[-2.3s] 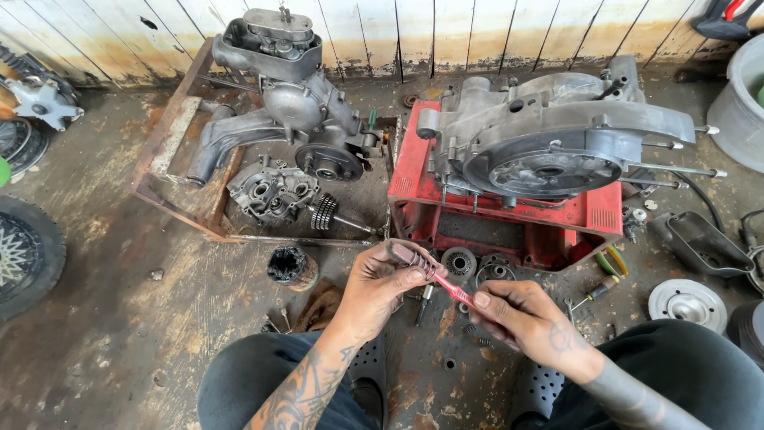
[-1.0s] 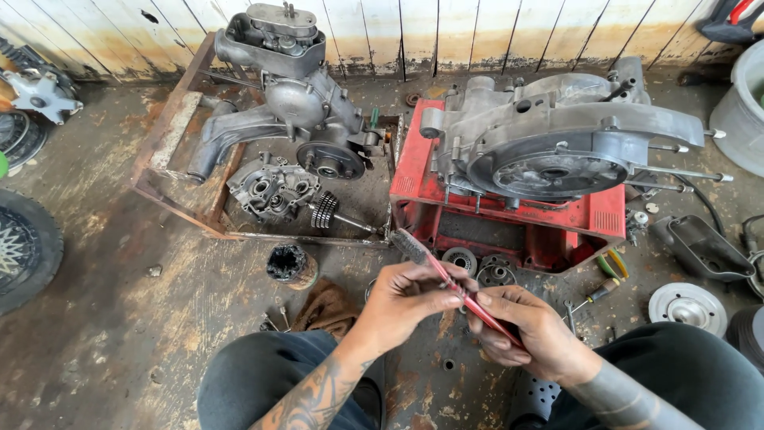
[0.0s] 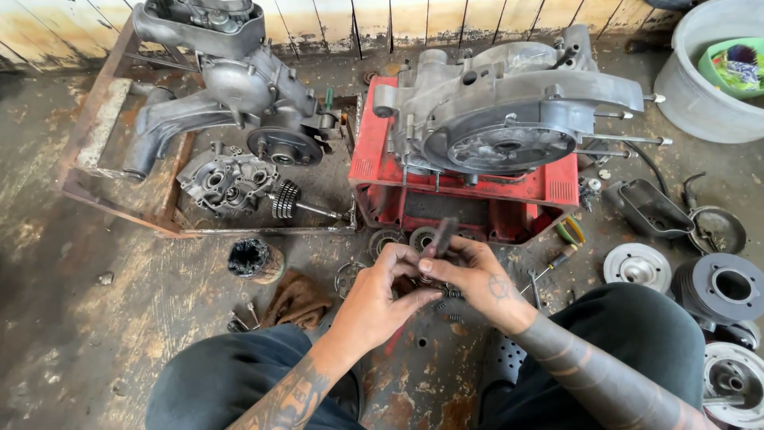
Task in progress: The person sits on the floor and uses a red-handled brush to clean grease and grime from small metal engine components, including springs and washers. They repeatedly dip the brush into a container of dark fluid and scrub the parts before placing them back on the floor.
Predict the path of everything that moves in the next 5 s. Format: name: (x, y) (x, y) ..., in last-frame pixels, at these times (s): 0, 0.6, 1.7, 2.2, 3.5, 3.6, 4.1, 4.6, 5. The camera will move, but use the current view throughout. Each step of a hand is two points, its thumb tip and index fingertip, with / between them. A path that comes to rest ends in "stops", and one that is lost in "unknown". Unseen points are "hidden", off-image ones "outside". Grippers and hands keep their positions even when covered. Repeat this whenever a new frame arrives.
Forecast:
red-handled brush: (420, 282) (589, 180) (468, 207) (435, 213) (434, 221) (434, 217) (478, 218) (519, 215) (483, 237)
small metal coil spring: (420, 281) hidden hidden hidden (377, 302) stops
small metal coil spring: hidden hidden hidden hidden hidden hidden (390, 214) (425, 191) (405, 185)
left hand: (435, 298)/(416, 263) (372, 292)/(383, 282) (372, 319)/(377, 301) (374, 304)/(373, 287) (450, 287)/(446, 279) (447, 287)/(444, 278) (391, 231)/(399, 213) (426, 205)/(432, 181) (411, 202)/(411, 177)
right hand: (428, 269)/(425, 260) (609, 146)/(612, 142) (453, 217)/(457, 209) (432, 221)/(432, 210) (433, 229)/(434, 220) (436, 227)/(435, 214) (460, 225)/(460, 209) (492, 216)/(487, 202) (453, 230)/(443, 218)

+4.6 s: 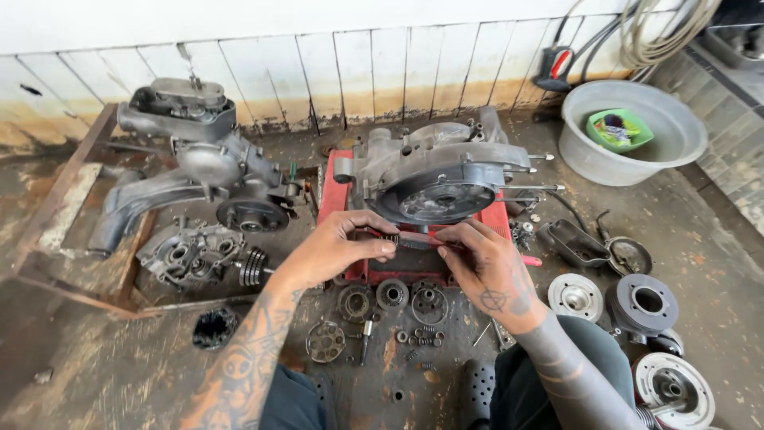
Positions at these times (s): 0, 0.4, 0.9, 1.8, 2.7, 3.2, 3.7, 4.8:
red-handled brush: (460, 247) (436, 264) (418, 255) (418, 241) (421, 248) (422, 257) (417, 244) (410, 256)
small metal coil spring: (388, 238) (373, 234) (371, 234) (374, 224) (377, 229) (380, 236) (361, 223) (361, 219)
left hand: (390, 248)/(392, 230) (379, 246)/(376, 227) (372, 247)/(370, 228) (361, 230)/(365, 212) (365, 232)/(369, 219) (375, 243)/(377, 225) (354, 229)/(355, 211) (361, 232)/(362, 208)
right hand: (441, 251)/(436, 240) (413, 262)/(404, 254) (402, 271)/(396, 247) (427, 247)/(432, 254) (425, 250)/(427, 261) (428, 255)/(439, 279) (430, 256)/(437, 257) (421, 286)/(417, 269)

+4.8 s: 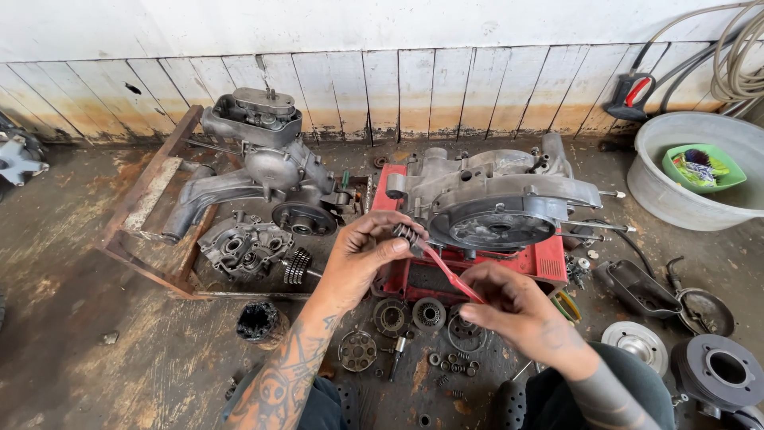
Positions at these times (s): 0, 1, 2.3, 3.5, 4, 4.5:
red-handled brush: (454, 278) (454, 266) (441, 264) (438, 269) (424, 274) (419, 261)
small metal coil spring: (406, 233) (399, 227) (394, 221) (393, 226) (377, 219) (372, 219)
left hand: (405, 247)/(409, 221) (395, 239)/(398, 210) (392, 224)/(399, 203) (387, 231)/(398, 216) (374, 219)/(382, 212) (377, 219)/(377, 212)
right hand: (462, 313)/(459, 294) (472, 292)/(481, 281) (459, 273)/(456, 272) (468, 284)/(461, 302) (455, 290)/(445, 303) (450, 291)/(441, 296)

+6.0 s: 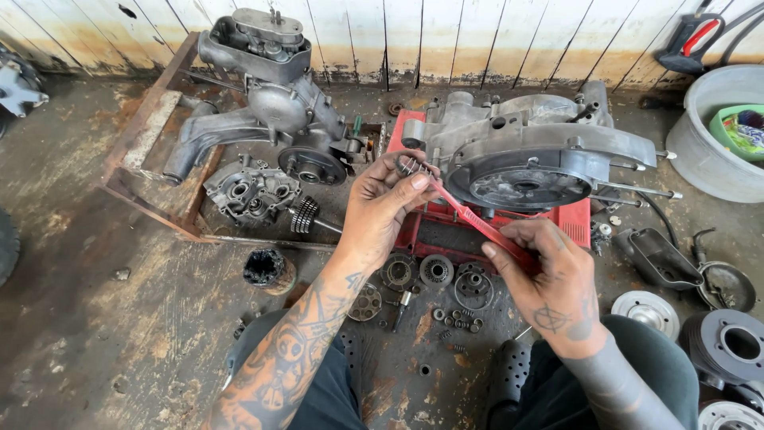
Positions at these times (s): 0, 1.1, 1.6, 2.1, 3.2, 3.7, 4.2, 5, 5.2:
red-handled brush: (469, 215) (470, 216) (461, 211) (467, 219) (469, 230) (468, 230) (476, 229) (469, 235) (471, 234)
small metal coil spring: (415, 168) (426, 179) (418, 166) (423, 175) (428, 187) (431, 188) (428, 190) (437, 190) (437, 192)
left hand: (424, 178)/(421, 157) (426, 179)/(429, 173) (421, 169)/(424, 162) (420, 170)/(433, 149) (421, 188)/(431, 174) (424, 196)/(435, 167) (425, 197)/(430, 178) (439, 208)/(445, 184) (439, 213)/(446, 187)
right hand: (485, 246)/(503, 232) (499, 242)/(495, 245) (472, 254)/(487, 226) (497, 241)/(482, 248) (480, 259)/(491, 254) (495, 246)/(486, 271) (491, 256)/(502, 251) (495, 251)/(491, 281) (498, 259)/(488, 272)

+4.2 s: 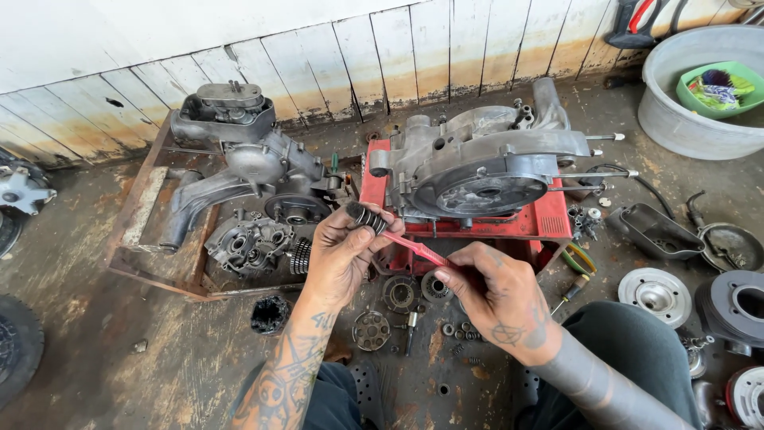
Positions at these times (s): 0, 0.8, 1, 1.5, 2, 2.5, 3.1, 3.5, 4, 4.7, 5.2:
red-handled brush: (421, 250) (420, 256) (419, 255) (416, 258) (418, 249) (425, 256) (433, 254) (431, 257) (415, 250) (428, 248) (439, 251)
small metal coil spring: (374, 221) (377, 221) (377, 223) (380, 221) (381, 218) (394, 222) (400, 227) (400, 229) (391, 216) (401, 225) (419, 234)
left hand: (372, 228)/(375, 210) (381, 238)/(386, 214) (382, 242)/(386, 216) (386, 236)/(388, 213) (388, 229)/(387, 207) (403, 236)/(403, 211) (411, 240)/(410, 217) (408, 242)/(411, 219) (397, 229)/(401, 211) (407, 236)/(412, 215) (421, 248)/(431, 225)
right hand: (440, 273)/(450, 267) (446, 267)/(448, 296) (447, 275)/(443, 288) (441, 263)/(447, 300) (448, 256)/(446, 282) (446, 257)/(442, 286) (454, 259)/(451, 288) (437, 273)/(433, 294) (425, 273)/(419, 261) (449, 256)/(447, 285) (455, 253)/(438, 281)

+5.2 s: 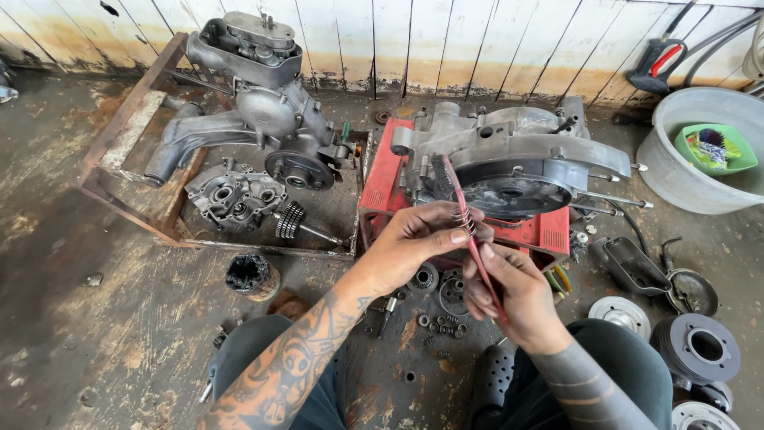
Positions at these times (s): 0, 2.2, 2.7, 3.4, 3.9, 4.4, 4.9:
red-handled brush: (473, 242) hidden hidden (676, 309) (609, 272) (585, 294) (573, 305)
small metal coil spring: (466, 221) hidden (381, 321) (368, 332) hidden hidden hidden
small metal coil spring: (429, 342) (429, 342) (429, 342) (459, 310) (488, 280) (463, 259) (484, 272)
left hand: (464, 236)/(475, 215) (372, 341)/(369, 333) (373, 331)/(374, 322) (421, 353)/(422, 340) (489, 290)/(496, 276) (464, 276)/(469, 248) (477, 287)/(489, 271)

